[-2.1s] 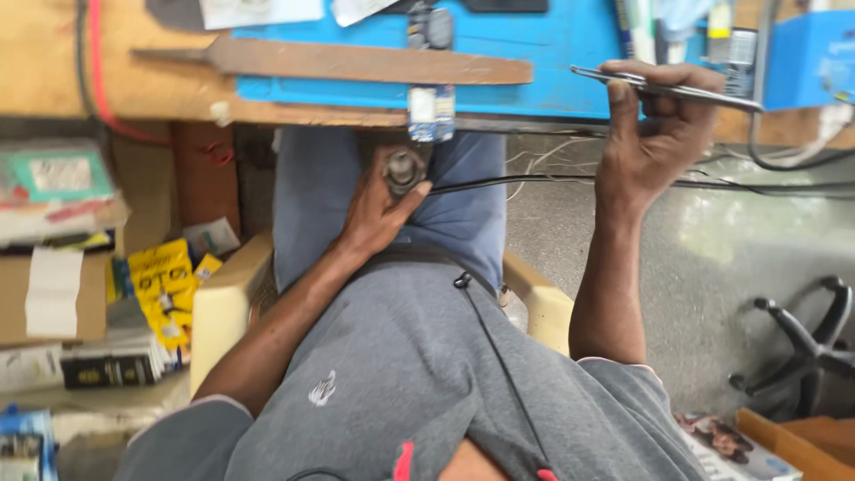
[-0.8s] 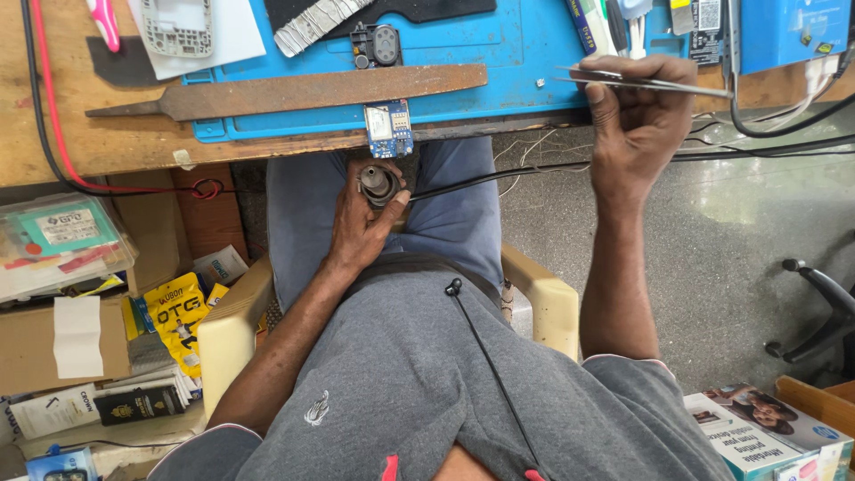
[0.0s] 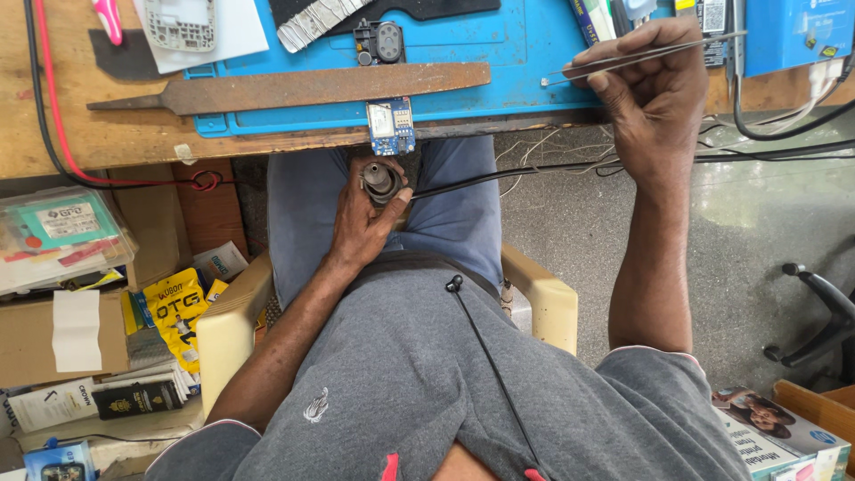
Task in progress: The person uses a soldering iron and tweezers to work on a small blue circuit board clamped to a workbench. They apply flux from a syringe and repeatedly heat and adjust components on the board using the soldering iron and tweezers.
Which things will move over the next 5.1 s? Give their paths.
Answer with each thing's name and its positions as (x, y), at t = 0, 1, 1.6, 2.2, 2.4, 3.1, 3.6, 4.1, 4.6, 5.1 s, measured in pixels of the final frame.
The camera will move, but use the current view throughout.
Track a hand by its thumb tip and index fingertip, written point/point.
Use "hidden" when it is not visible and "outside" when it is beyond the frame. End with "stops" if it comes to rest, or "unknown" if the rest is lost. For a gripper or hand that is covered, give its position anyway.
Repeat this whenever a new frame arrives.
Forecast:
metal tweezers: (647, 56) (640, 77) (501, 139) (489, 130) (489, 130) (484, 145) (479, 156) (481, 140) (473, 136) (467, 138)
corded hot-air soldering handpiece: (381, 180) (387, 174) (400, 164) stops
tiny silver component: (544, 83) (531, 90) (406, 147) (393, 148) (392, 148) (394, 148) (395, 148) (390, 150) stops
left hand: (409, 193)/(391, 169) (411, 188)/(393, 161) (420, 179)/(399, 137) stops
right hand: (592, 75)/(634, 49) (587, 83)/(629, 68) (457, 146)/(492, 126) (437, 142)/(467, 118) (436, 144)/(463, 119) (440, 155)/(464, 135) (435, 156)/(458, 147) (430, 150)/(456, 127) (423, 146)/(441, 129) (421, 149)/(439, 139)

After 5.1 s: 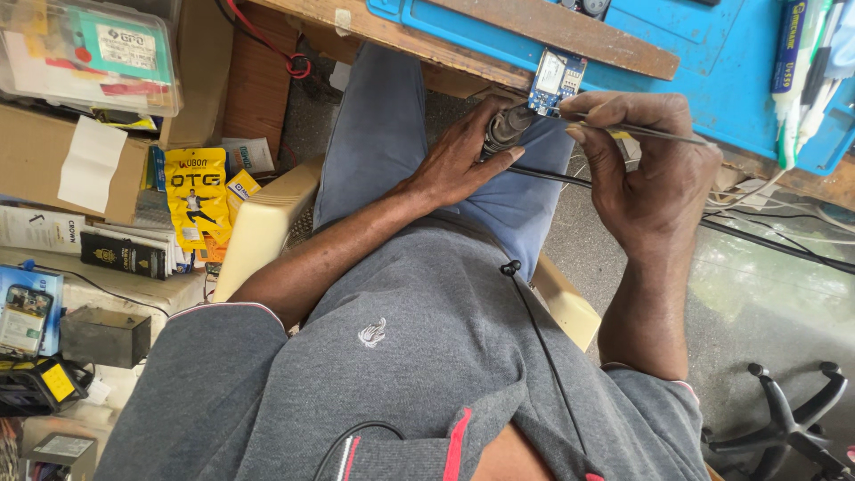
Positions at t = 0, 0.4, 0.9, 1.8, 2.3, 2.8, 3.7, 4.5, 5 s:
metal tweezers: (636, 130) (626, 132) (630, 134) (662, 138) (646, 141) (642, 140) (644, 134) (641, 137) (657, 140)
corded hot-air soldering handpiece: (506, 128) (506, 128) (507, 127) (478, 144) (498, 133) (502, 131) (504, 129) stops
left hand: (518, 153)/(512, 106) (519, 153)/(513, 106) (520, 153)/(515, 106) (498, 164)/(491, 124) (512, 158)/(504, 112) (513, 157)/(506, 110) (515, 156)/(510, 110) (521, 153)/(516, 106) (520, 153)/(517, 106)
right hand: (575, 122)/(607, 118) (571, 123)/(604, 120) (573, 125)/(605, 121) (592, 124)/(643, 108) (584, 133)/(637, 121) (576, 130)/(623, 117) (581, 127)/(627, 115) (581, 129)/(624, 117) (588, 129)/(636, 122)

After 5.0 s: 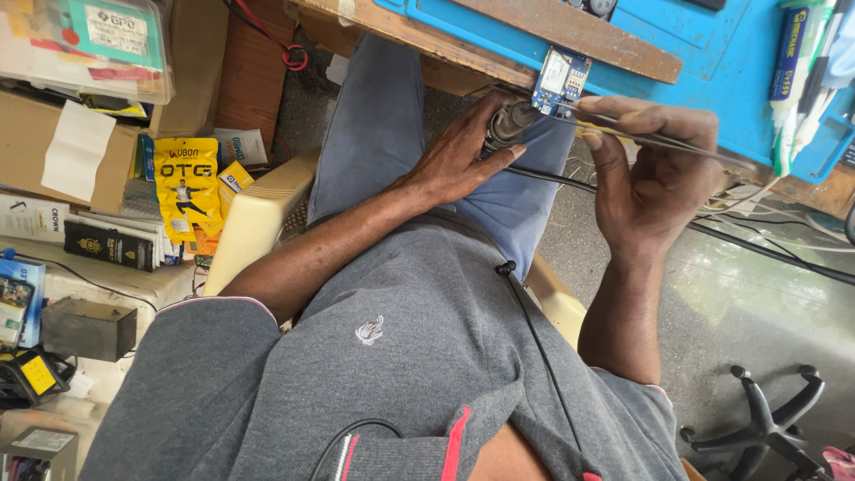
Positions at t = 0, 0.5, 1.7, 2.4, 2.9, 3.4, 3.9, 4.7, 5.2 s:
metal tweezers: (657, 142) (647, 138) (649, 136) (645, 138) (645, 138) (668, 130) (670, 113) (660, 111) (661, 110)
right hand: (589, 129)/(637, 123) (583, 127)/(633, 118) (588, 126)/(637, 120) (583, 128)/(632, 119) (583, 125)/(631, 119) (608, 116)/(661, 113) (634, 105)/(669, 104) (612, 100)/(649, 97) (614, 97)/(648, 99)

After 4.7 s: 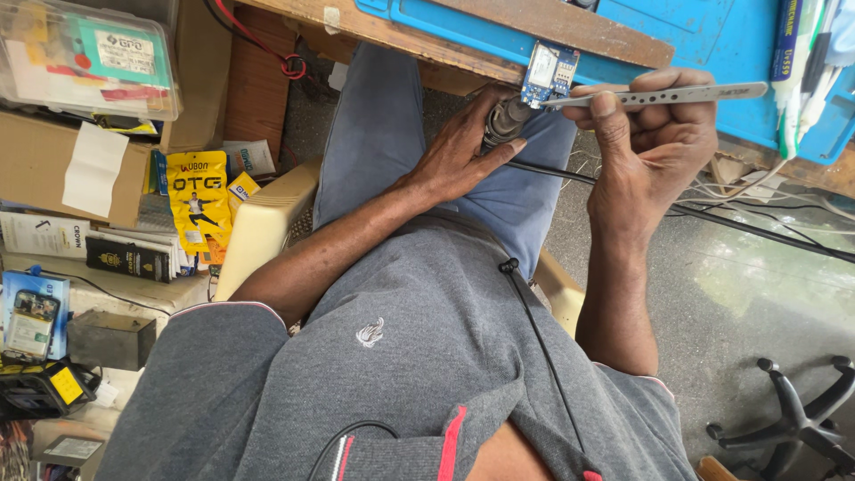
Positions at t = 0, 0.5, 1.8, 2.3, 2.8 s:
metal tweezers: (655, 98) (655, 97) (653, 100) (649, 98) (713, 139)
right hand: (604, 89)/(642, 85) (606, 87)/(642, 87) (604, 93)/(644, 90) (599, 92)/(640, 85) (704, 134)/(778, 89)

